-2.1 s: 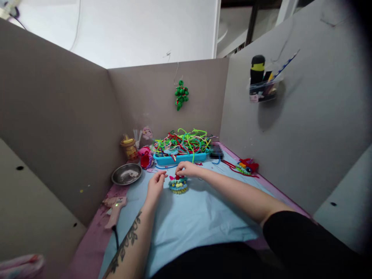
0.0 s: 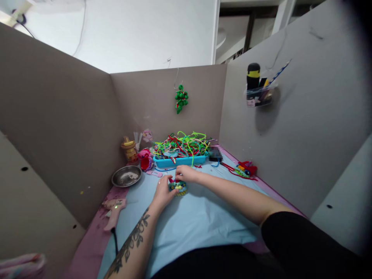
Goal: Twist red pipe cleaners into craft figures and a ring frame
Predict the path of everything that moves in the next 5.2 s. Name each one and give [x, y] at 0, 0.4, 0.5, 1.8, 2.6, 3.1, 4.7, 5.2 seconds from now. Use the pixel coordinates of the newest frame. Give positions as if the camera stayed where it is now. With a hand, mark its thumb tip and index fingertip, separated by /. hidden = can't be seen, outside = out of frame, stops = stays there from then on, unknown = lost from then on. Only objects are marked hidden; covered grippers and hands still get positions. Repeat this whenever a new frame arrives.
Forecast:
blue and yellow pipe-cleaner cake: [178, 188] [179, 188] [179, 188] [178, 186] [178, 187] [177, 187] [196, 179] [173, 192]
small red pipe-cleaner ornament: hidden hidden hidden hidden hidden hidden [197, 170] [171, 183]
left hand: [177, 190]/[173, 178] [170, 187]/[172, 179] [170, 187]/[172, 179] [168, 187]/[176, 175] [167, 190]/[176, 176] [166, 189]/[173, 172] [173, 184]/[176, 179] [117, 196]/[108, 199]
right hand: [175, 178]/[175, 179] [175, 175]/[176, 178] [175, 173]/[176, 177] [179, 196]/[179, 166] [178, 196]/[178, 168] [178, 197]/[178, 168] [198, 185]/[201, 160] [175, 201]/[173, 173]

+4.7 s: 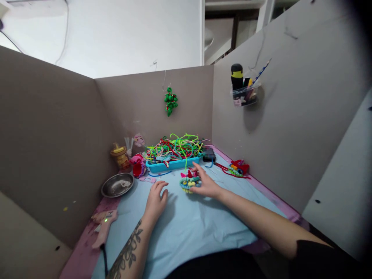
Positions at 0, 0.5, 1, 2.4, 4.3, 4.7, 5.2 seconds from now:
blue and yellow pipe-cleaner cake: [189, 183] [167, 199] stops
pink hot glue gun: [104, 226] [105, 225] [105, 227] [150, 213] [151, 211] [153, 213] [143, 215]
small red pipe-cleaner ornament: [190, 174] [164, 189] hidden [168, 189] stops
left hand: [166, 191]/[169, 185] [105, 210]/[97, 213] [113, 228]/[101, 225] [142, 223]/[159, 215] [145, 223]/[161, 218] [148, 224]/[163, 218] [141, 222]/[143, 208]
right hand: [192, 190]/[194, 163] [169, 208]/[166, 179] [162, 189]/[157, 191] [171, 189]/[172, 186] [170, 189]/[170, 187] [170, 188]/[171, 186] [172, 187]/[174, 184]

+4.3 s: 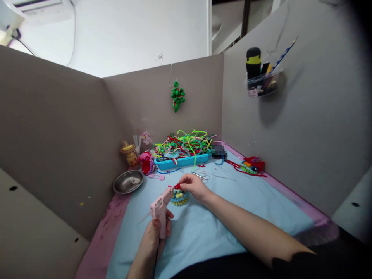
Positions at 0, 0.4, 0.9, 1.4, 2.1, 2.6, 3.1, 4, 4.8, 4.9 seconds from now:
pink hot glue gun: [161, 208] [164, 210] [153, 212] [114, 221] [115, 222] [115, 222] [113, 222] [109, 230] stops
left hand: [156, 220]/[171, 215] [158, 222]/[174, 215] [152, 219]/[153, 205] [110, 227]/[109, 217] [114, 226]/[112, 217] [113, 226]/[111, 218] [120, 233]/[116, 220] [182, 197]/[164, 183] stops
right hand: [179, 186]/[180, 184] [179, 185]/[181, 183] [182, 184]/[183, 181] [182, 181]/[175, 183] [181, 183]/[176, 188] [181, 185]/[178, 189] [183, 178]/[175, 176] [178, 186]/[176, 187] [178, 182]/[175, 182] [177, 185]/[175, 185]

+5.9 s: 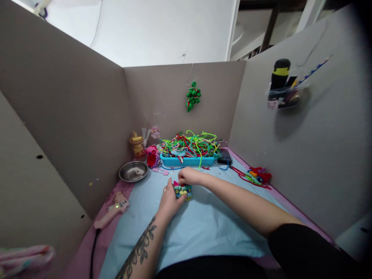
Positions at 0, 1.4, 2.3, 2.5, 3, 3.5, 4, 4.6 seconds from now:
blue and yellow pipe-cleaner cake: [183, 192] [183, 193] [183, 193] [183, 193] [182, 192] [181, 192] [183, 191] [187, 182]
small red pipe-cleaner ornament: [182, 184] hidden [182, 182] [182, 182] [182, 184] [182, 183] [182, 183] [188, 173]
left hand: [185, 194]/[171, 178] [185, 194]/[172, 177] [170, 187]/[167, 175] [172, 190]/[168, 179] [183, 196]/[172, 179] [183, 196]/[172, 179] [181, 199]/[170, 180] [180, 191]/[168, 175]
right hand: [180, 183]/[181, 183] [181, 185]/[182, 184] [193, 177]/[189, 171] [196, 186]/[189, 178] [180, 180]/[181, 181] [180, 181]/[180, 180] [188, 200]/[188, 169] [189, 192]/[194, 163]

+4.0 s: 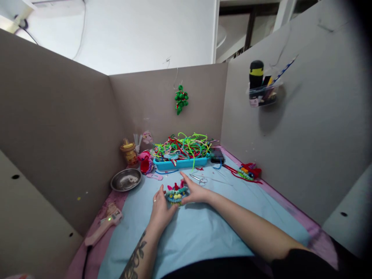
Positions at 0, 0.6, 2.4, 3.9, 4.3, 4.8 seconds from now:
blue and yellow pipe-cleaner cake: [177, 195] [180, 186] hidden hidden hidden hidden
small red pipe-cleaner ornament: [176, 187] [180, 176] hidden hidden hidden hidden
tangle of green and mixed pipe cleaners: [183, 148] [183, 148] [183, 148] [181, 145] [182, 143] [184, 135]
left hand: [175, 204]/[163, 185] [173, 196]/[161, 180] [181, 203]/[172, 183] [170, 148]/[172, 149] [180, 156]/[184, 151] [175, 150]/[178, 146]
right hand: [183, 204]/[181, 172] [182, 196]/[186, 165] [234, 151]/[237, 150] [186, 148]/[184, 143] [189, 150]/[183, 146] [186, 136]/[183, 133]

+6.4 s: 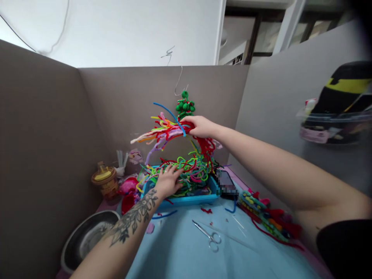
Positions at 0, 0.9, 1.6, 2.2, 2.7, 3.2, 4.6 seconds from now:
bundle of red and multicolored pipe cleaners: [185, 128] [177, 174] [184, 169] stops
long red pipe cleaner: hidden hidden hidden hidden hidden [228, 172] [204, 191]
tangle of green and mixed pipe cleaners: [185, 171] [198, 169] stops
left hand: [180, 185]/[183, 170] [180, 197]/[179, 183] [171, 182]/[176, 177] [176, 193]/[182, 185] [176, 192]/[179, 191] [175, 193]/[178, 192] [192, 188]/[196, 187]
right hand: [191, 131]/[181, 125] [186, 180]/[179, 163] [185, 185]/[184, 180] [202, 174]/[194, 172] unknown

